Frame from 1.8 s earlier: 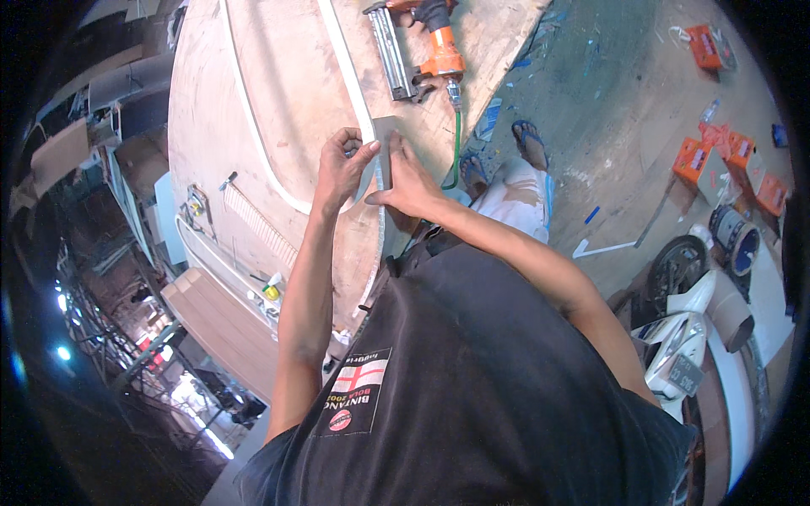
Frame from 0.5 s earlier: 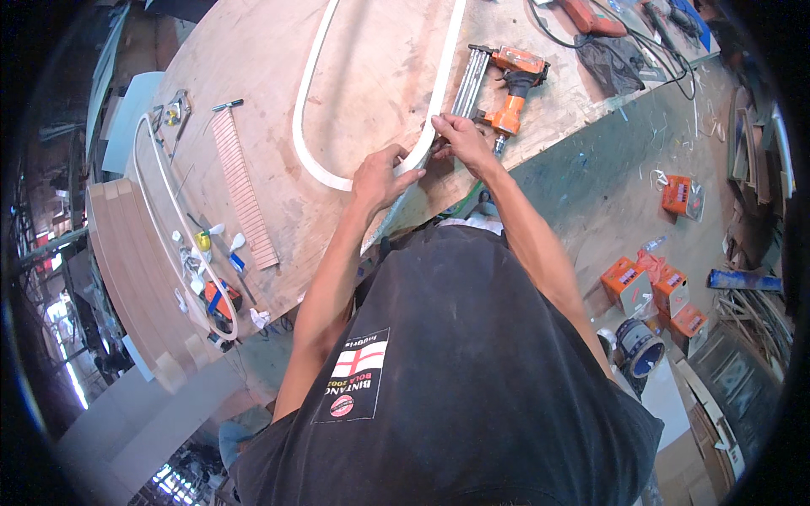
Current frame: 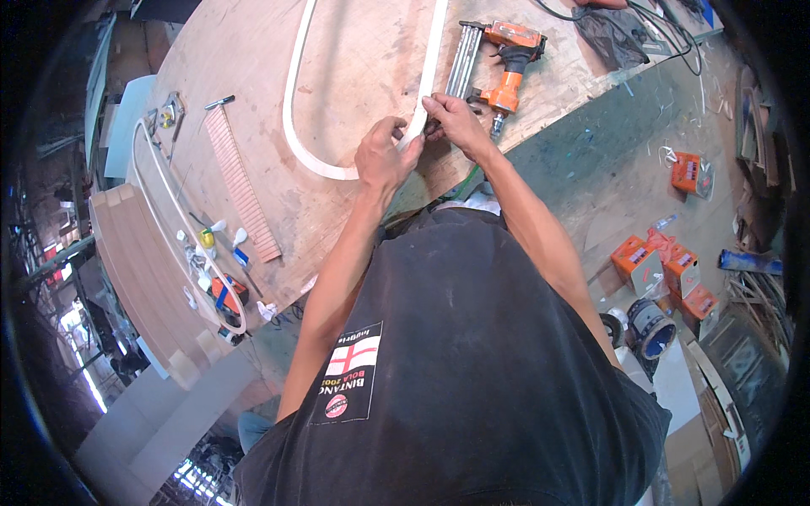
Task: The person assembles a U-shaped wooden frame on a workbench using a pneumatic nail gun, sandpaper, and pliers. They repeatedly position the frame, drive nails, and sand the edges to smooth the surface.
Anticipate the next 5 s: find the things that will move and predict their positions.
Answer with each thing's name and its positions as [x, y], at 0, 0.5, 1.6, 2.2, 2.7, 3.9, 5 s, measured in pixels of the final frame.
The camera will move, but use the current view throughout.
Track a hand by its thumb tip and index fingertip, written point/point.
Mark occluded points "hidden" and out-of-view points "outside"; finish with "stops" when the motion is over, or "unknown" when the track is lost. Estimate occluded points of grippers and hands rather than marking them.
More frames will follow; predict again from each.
white oval bentwood frame: [433, 48] [433, 44] [430, 52] [420, 40] [409, 27] stops
left hand: [423, 143]/[403, 130] [421, 130]/[404, 124] [418, 140]/[400, 142] [397, 146]/[382, 147] [384, 139]/[367, 150] [383, 144]/[378, 146] [387, 151]/[377, 155]
right hand: [423, 99]/[421, 115] [420, 99]/[426, 118] [425, 116]/[414, 111] [412, 117]/[411, 103] [395, 121]/[381, 109] [395, 129]/[384, 121] [397, 133]/[383, 125]

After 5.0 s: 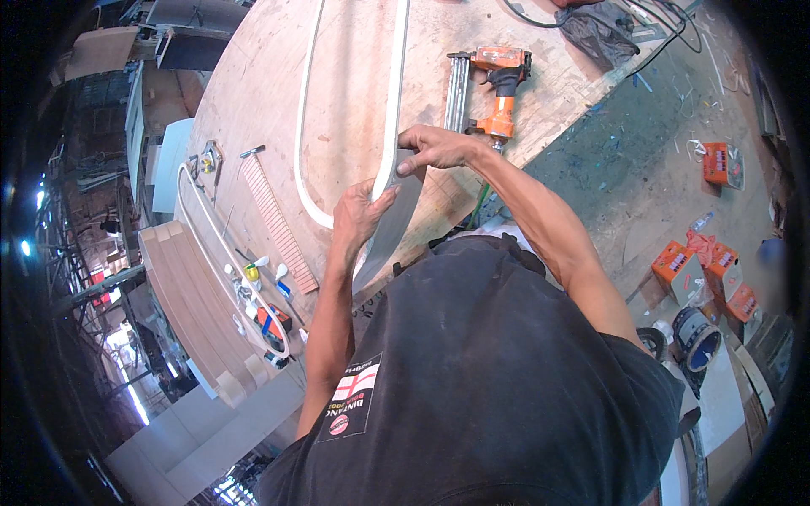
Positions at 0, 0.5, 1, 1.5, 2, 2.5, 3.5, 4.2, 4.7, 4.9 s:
white oval bentwood frame: [396, 73] [396, 69] [389, 46] [388, 42] [394, 43] [402, 66] [426, 70] [435, 68] stops
left hand: [395, 191]/[390, 195] [391, 172]/[380, 172] [385, 96]/[392, 126] [382, 90]/[390, 123] [386, 87]/[394, 120] [392, 155]/[394, 155] [427, 194]/[421, 180] [438, 193]/[431, 179] stops
right hand: [398, 176]/[389, 168] [397, 178]/[387, 169] [388, 176]/[381, 165] [385, 175]/[380, 164] [391, 170]/[382, 160] [397, 161]/[388, 151] [443, 144]/[440, 124] [454, 171]/[449, 148] [449, 192]/[453, 166] [457, 185]/[462, 179]

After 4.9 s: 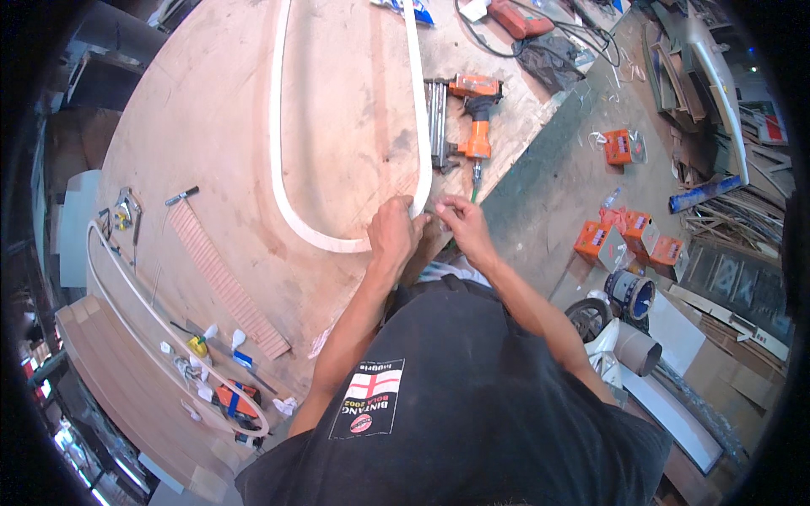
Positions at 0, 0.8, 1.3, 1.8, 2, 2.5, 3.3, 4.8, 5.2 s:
white oval bentwood frame: [418, 89] [413, 46] [416, 40] stops
left hand: [427, 221]/[412, 208] [423, 213]/[399, 205] [398, 218]/[356, 215] [332, 244]/[292, 268] [366, 245]/[319, 256] [340, 268]/[341, 295] [478, 244]/[424, 169] [589, 147]/[585, 152] [549, 128]/[542, 139]
right hand: [440, 209]/[438, 203] [505, 137]/[517, 109] [507, 138]/[500, 132] [447, 159]/[437, 142] [455, 160]/[448, 147] [473, 127]/[460, 117] [479, 164]/[429, 149] [572, 83]/[576, 89] [567, 77]/[565, 82]

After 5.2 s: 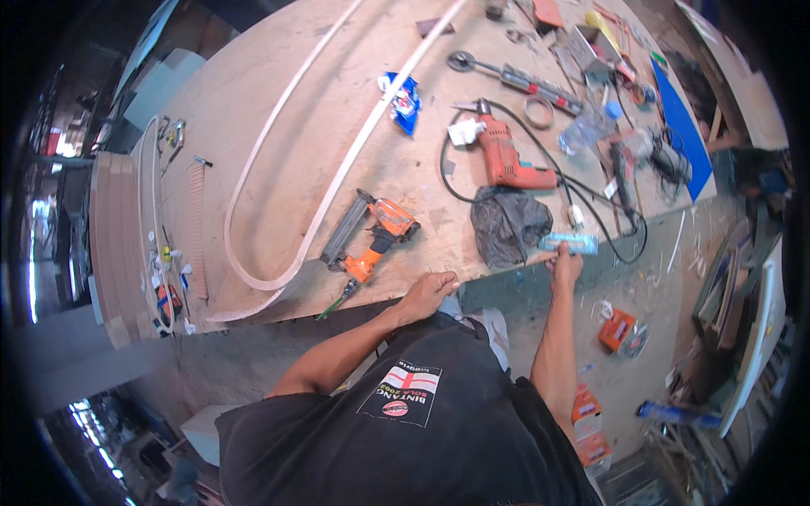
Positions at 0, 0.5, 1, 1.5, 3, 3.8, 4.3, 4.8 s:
white oval bentwood frame: [361, 142] [361, 142] [364, 138] [408, 130] [392, 121] [393, 124] [392, 119] [380, 164]
flat metal plane blade: [568, 243] [585, 279] [497, 308] [382, 189] [347, 190] [345, 190] [341, 182] [341, 198]
left hand: [458, 284]/[447, 289] [391, 311]/[379, 324] [257, 276]/[240, 267] [255, 203]/[253, 198] [245, 216]/[248, 207] [245, 211]/[247, 204] [241, 202]/[245, 196] [249, 233]/[236, 215]
right hand: [563, 239]/[562, 243] [587, 275]/[588, 265] [485, 306]/[490, 298] [359, 198]/[390, 200] [338, 202]/[357, 186] [336, 202]/[356, 187] [333, 195]/[351, 183] [329, 201]/[353, 200]

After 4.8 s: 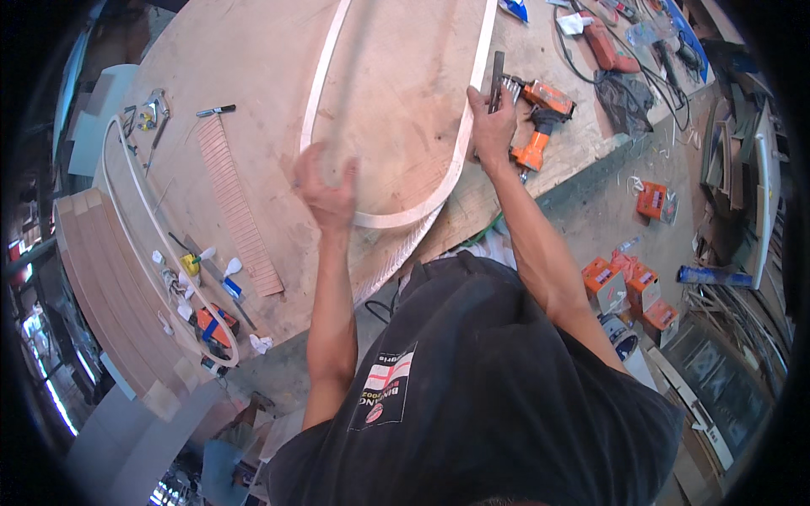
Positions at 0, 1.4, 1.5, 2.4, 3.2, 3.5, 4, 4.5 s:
white oval bentwood frame: [482, 57] [459, 100] [464, 95] [460, 90] [459, 100] [461, 92] stops
flat metal plane blade: [496, 83] [457, 218] [457, 216] [446, 212] [450, 207] [451, 203] [457, 192] [451, 187]
left hand: [357, 162]/[327, 144] [434, 221]/[430, 174] [433, 222]/[435, 162] [426, 221]/[432, 155] [430, 223]/[434, 156] [430, 218]/[433, 152] [428, 218]/[430, 154] [426, 219]/[425, 153]
right hand: [471, 92]/[489, 90] [463, 240]/[461, 214] [463, 235]/[460, 207] [452, 230]/[450, 198] [451, 227]/[467, 202] [450, 223]/[467, 197] [450, 214]/[468, 187] [450, 208]/[465, 180]

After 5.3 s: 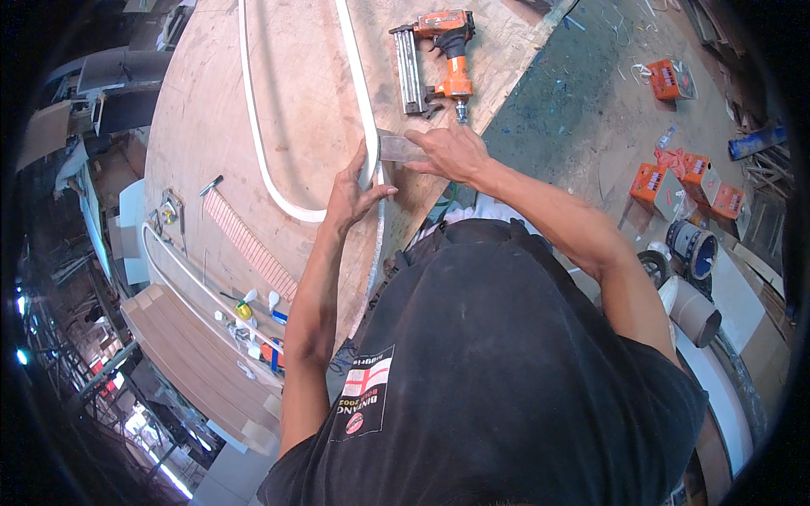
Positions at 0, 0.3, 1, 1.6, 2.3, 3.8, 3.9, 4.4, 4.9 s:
flat metal plane blade: [405, 148] [404, 148] [403, 149] [403, 147] [398, 136] [396, 151] [395, 150] [401, 139] [396, 123]
right hand: [410, 169]/[413, 138] [410, 167]/[411, 137] [408, 167]/[410, 137] [407, 166]/[405, 134] [409, 154]/[410, 124] [407, 169]/[402, 137] [406, 169]/[401, 137] [419, 158]/[413, 127] [414, 133]/[404, 106]

